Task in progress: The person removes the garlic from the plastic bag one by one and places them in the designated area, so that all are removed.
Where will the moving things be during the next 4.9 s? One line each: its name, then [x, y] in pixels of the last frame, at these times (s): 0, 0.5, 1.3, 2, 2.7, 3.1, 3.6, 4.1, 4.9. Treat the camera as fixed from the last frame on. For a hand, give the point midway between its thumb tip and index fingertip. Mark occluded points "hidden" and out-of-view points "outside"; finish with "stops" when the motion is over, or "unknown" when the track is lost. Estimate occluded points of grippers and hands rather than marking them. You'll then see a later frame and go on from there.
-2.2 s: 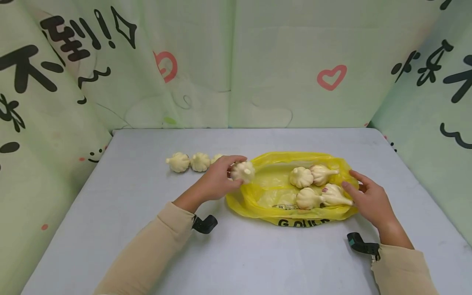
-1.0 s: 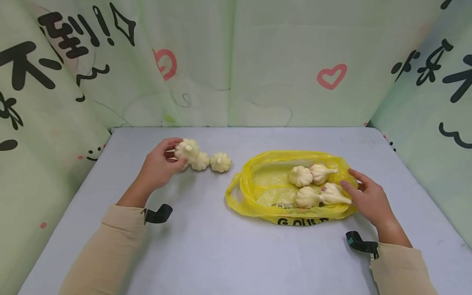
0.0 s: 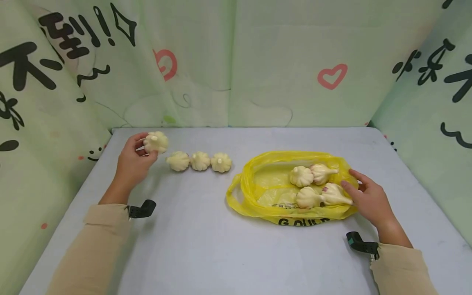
white garlic bulb: [156, 143] [150, 148] [155, 164] stops
left hand: [160, 142] [153, 148] [160, 163] [161, 162] [160, 151] [186, 148] [232, 158] [277, 169] [309, 187]

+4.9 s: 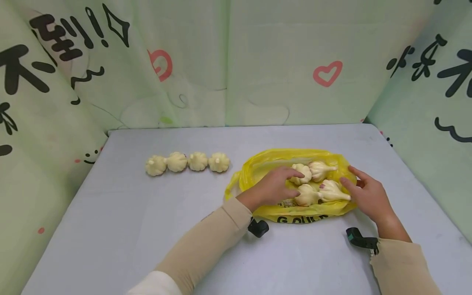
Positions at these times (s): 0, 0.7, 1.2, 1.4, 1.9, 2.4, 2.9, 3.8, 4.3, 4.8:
white garlic bulb: [307, 195] [308, 195] [308, 195] [308, 194] [307, 194] [303, 192] [299, 186] [273, 173] [251, 172] [233, 175]
left hand: [307, 185] [315, 194] [315, 195] [315, 195] [314, 193] [310, 190] [304, 185] [277, 173] [254, 172] [236, 174]

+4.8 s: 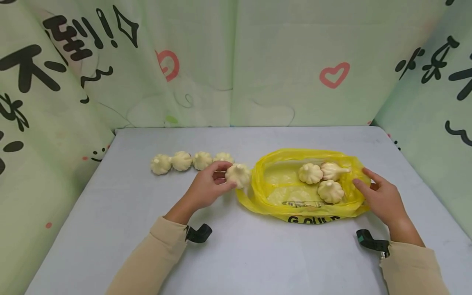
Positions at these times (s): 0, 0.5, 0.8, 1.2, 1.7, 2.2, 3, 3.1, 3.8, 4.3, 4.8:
white garlic bulb: [238, 175] [225, 181] [222, 184] [220, 184] stops
left hand: [240, 174] [229, 179] [226, 183] [224, 183] [221, 179] [222, 180] [224, 177] [224, 177] [224, 171] stops

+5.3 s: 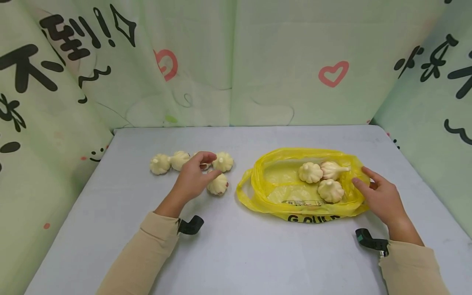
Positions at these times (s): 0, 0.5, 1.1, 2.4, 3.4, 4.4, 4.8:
white garlic bulb: [310, 172] [310, 172] [310, 172] [305, 173] [303, 173] [288, 169] [275, 169]
left hand: [226, 164] [277, 162] [309, 168] [310, 171] [307, 173] [294, 167] [278, 169]
right hand: [362, 171] [361, 172] [358, 172] [352, 174] stops

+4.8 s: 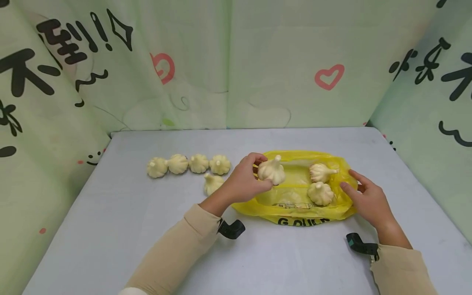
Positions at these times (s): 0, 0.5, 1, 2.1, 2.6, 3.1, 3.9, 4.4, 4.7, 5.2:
white garlic bulb: [271, 171] [245, 167] [218, 164] [190, 175] [189, 182] [190, 184] [193, 180] stops
left hand: [275, 171] [248, 166] [221, 164] [194, 174] [193, 180] [195, 182] [194, 177] [193, 174] [195, 168] [220, 165]

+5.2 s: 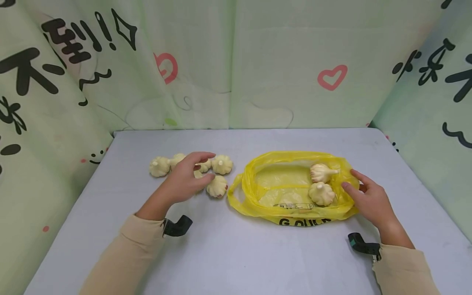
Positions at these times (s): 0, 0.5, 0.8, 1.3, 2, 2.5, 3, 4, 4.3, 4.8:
white garlic bulb: [322, 193] [322, 193] [322, 193] [322, 193] [322, 193] [323, 195] [324, 195] [319, 192] [310, 186] [294, 178]
left hand: [221, 165] [270, 169] [291, 171] [310, 177] [325, 183] [329, 188] [330, 192] [323, 189] [315, 185] [299, 176]

